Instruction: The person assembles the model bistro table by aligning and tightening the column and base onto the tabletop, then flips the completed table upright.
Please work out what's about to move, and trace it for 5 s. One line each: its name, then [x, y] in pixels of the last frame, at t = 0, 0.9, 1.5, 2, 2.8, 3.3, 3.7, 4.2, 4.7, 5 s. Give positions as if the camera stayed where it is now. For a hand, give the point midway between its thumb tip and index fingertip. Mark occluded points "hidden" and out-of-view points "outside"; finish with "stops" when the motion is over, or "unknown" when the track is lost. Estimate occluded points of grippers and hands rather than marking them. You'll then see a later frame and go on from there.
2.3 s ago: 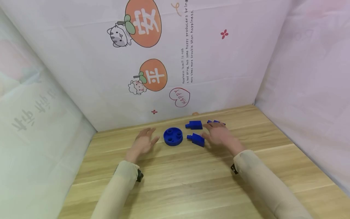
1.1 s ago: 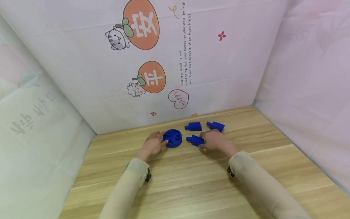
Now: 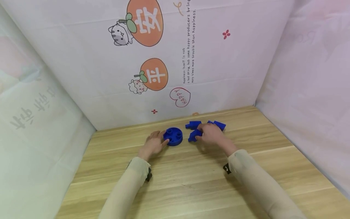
blue table leg: [195, 135] [187, 129] [180, 127] [178, 128] [176, 127] [178, 126] [178, 126] [179, 127] stops
right hand: [200, 134] [189, 127] [183, 126] [180, 126] [179, 126] [180, 124] [180, 124] [182, 127] [181, 130] [178, 129]

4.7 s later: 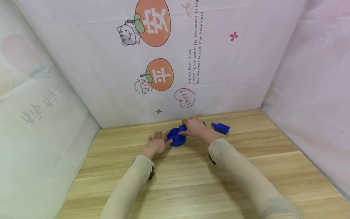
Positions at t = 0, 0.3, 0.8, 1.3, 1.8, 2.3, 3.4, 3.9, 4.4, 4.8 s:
right hand: [185, 131] [182, 130] [183, 128] [185, 126] [186, 127] [186, 126] [186, 128] [194, 121] [209, 122] [215, 123]

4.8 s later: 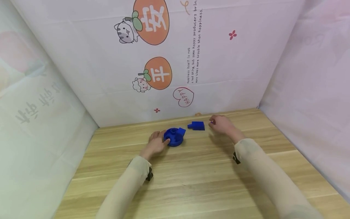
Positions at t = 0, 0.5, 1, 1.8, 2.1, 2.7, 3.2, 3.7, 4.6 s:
blue table leg: [180, 133] [178, 135] [172, 137] [169, 137] [168, 136] stops
blue table leg: [217, 127] [216, 127] [216, 127] [216, 126] [216, 126] [218, 127] [219, 128] [217, 125] [210, 121]
right hand: [213, 122] [218, 122] [219, 123] [219, 124] [218, 125] [223, 125] [228, 132] [223, 124] [212, 120]

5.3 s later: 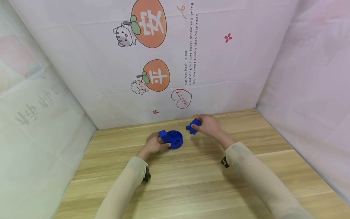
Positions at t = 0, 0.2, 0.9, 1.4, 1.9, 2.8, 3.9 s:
blue table leg: [195, 125] [192, 126] [183, 130] [179, 132] [177, 131] [180, 135] [175, 133]
right hand: [197, 123] [194, 124] [185, 129] [181, 132] [179, 130] [183, 134] [179, 135]

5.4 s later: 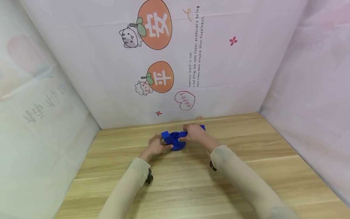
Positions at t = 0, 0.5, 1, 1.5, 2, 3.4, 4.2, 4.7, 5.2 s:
blue table leg: [167, 137] [166, 137] [167, 137] [167, 137] [166, 137] [167, 132] [169, 129] [172, 128] [173, 128]
blue table leg: [183, 136] [182, 137] [183, 137] [183, 138] [182, 138] [176, 140] [171, 140] stops
right hand: [185, 137] [183, 138] [185, 138] [187, 137] [196, 133] [203, 128] stops

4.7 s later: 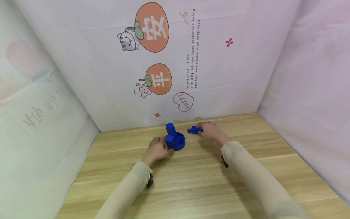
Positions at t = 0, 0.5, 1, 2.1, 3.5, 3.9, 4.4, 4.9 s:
blue table leg: [195, 130] [196, 129] [195, 129] [192, 127] [183, 133] [181, 135] [180, 137] [178, 136]
right hand: [201, 129] [202, 128] [204, 130] [198, 128] [186, 133] [184, 135] [184, 137] [180, 135]

